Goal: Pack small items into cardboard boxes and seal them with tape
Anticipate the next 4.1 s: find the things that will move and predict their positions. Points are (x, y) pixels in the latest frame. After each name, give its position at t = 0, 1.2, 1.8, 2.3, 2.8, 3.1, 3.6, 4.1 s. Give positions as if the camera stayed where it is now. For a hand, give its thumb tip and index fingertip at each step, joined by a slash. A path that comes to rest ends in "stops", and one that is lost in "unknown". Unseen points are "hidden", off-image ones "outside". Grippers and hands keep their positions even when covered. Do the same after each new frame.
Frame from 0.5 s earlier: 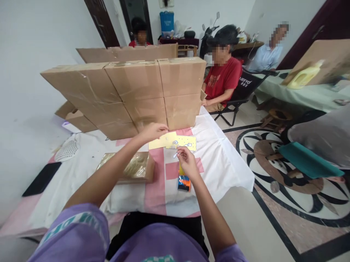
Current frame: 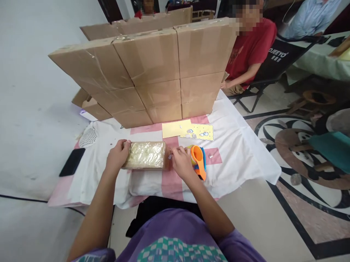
right hand: (176, 156)/(169, 150) (170, 166)/(165, 161) (165, 174)/(168, 153) (165, 174)/(166, 155) (165, 173)/(167, 156) (170, 159)/(166, 156) (168, 159)/(167, 162) (168, 158)/(167, 157)

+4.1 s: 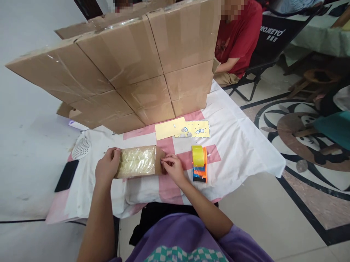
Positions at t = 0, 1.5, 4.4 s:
left hand: (119, 149)/(118, 150) (119, 149)/(121, 150) (143, 190)/(142, 171)
right hand: (162, 161)/(160, 160) (164, 164)/(166, 166) unknown

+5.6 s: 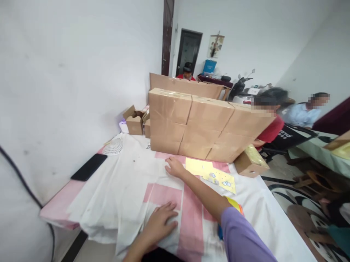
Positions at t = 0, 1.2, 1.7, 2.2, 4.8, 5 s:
small cardboard box with notched flaps: (135, 121) hidden (185, 205) (181, 197) hidden hidden
right hand: (166, 166)/(165, 162) (160, 168)/(161, 158) (208, 202)/(191, 191) (199, 203)/(191, 201) unknown

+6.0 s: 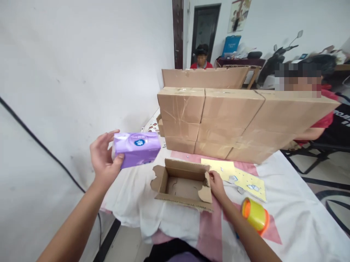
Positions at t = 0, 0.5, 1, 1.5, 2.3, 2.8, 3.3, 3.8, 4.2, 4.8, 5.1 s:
small cardboard box with notched flaps: (183, 185) (215, 188) (215, 188) (187, 208) (190, 191) (189, 185) (187, 185) (188, 189) (186, 190) (193, 201) (191, 200)
purple tissue pack: (137, 148) (187, 201) (195, 191) (183, 182) (187, 181) (190, 184) (191, 189) stops
left hand: (126, 154)/(107, 135) (182, 180)/(191, 146) (190, 212)/(190, 170) (179, 195)/(187, 169) (181, 191)/(190, 171) (182, 191)/(190, 183) (156, 175)/(153, 159) (169, 196)/(162, 168) (171, 193)/(158, 166) (172, 192)/(162, 175) (172, 190)/(165, 175)
right hand: (209, 175)/(208, 175) (214, 225)/(191, 181) (226, 199)/(225, 168) (202, 192)/(198, 185) (223, 194)/(217, 184) (221, 196)/(218, 190) (225, 197)/(227, 187) (219, 195)/(208, 186) (206, 202)/(206, 188) (212, 211)/(217, 195) (213, 213)/(215, 196)

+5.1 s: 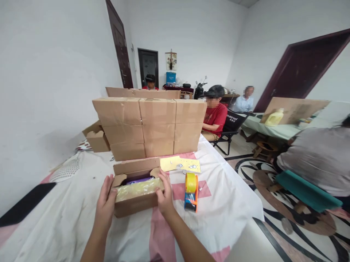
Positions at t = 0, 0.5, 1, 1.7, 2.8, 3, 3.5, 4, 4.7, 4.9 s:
small cardboard box with notched flaps: (137, 189) (138, 186) (139, 185) (142, 185) (141, 179) (141, 182) stops
orange and blue tape dispenser with yellow roll: (191, 191) (191, 191) (191, 191) (189, 192) (175, 179) (175, 180) (176, 183) (178, 186) (196, 179) (195, 179)
strip of clear tape: hidden hidden hidden hidden hidden hidden hidden (176, 200) (181, 206) (181, 206)
left hand: (116, 187)/(108, 177) (121, 183)/(119, 164) (123, 177)/(120, 178) (152, 196)/(153, 181) (151, 187)/(149, 174) (154, 188)/(153, 178) (173, 198)/(175, 197) (170, 204)/(172, 207) (180, 216)/(177, 229) (179, 215)/(176, 227)
right hand: (158, 190)/(157, 176) (157, 190)/(157, 182) (160, 187)/(162, 173) (190, 184)/(188, 185) (180, 168)/(178, 170) unknown

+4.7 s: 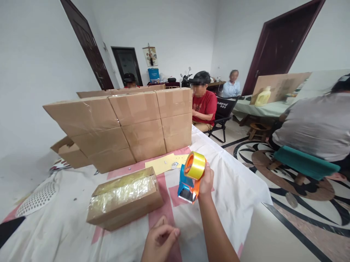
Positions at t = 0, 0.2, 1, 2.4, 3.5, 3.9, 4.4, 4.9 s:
small cardboard box with notched flaps: (125, 198) (125, 198) (125, 198) (125, 198) (128, 173) (131, 192) (127, 196) (120, 201)
orange and blue tape dispenser with yellow roll: (192, 177) (191, 177) (217, 190) (189, 178) stops
strip of clear tape: (178, 214) (179, 213) (157, 212) (141, 191) (160, 179) (154, 187) (143, 193) (128, 186)
left hand: (178, 228)/(178, 242) (178, 226)/(177, 240) (96, 199)/(93, 201) (139, 197)/(142, 203) (135, 194)/(134, 179) (130, 196)/(127, 182) (129, 206)/(125, 181) (126, 211)/(125, 183)
right hand: (206, 162)/(198, 169) (199, 163)/(194, 171) (236, 171)/(220, 186) (147, 178)/(144, 186) (163, 174)/(162, 181) (158, 183)/(158, 191) (147, 187)/(147, 199) (121, 182)/(124, 185)

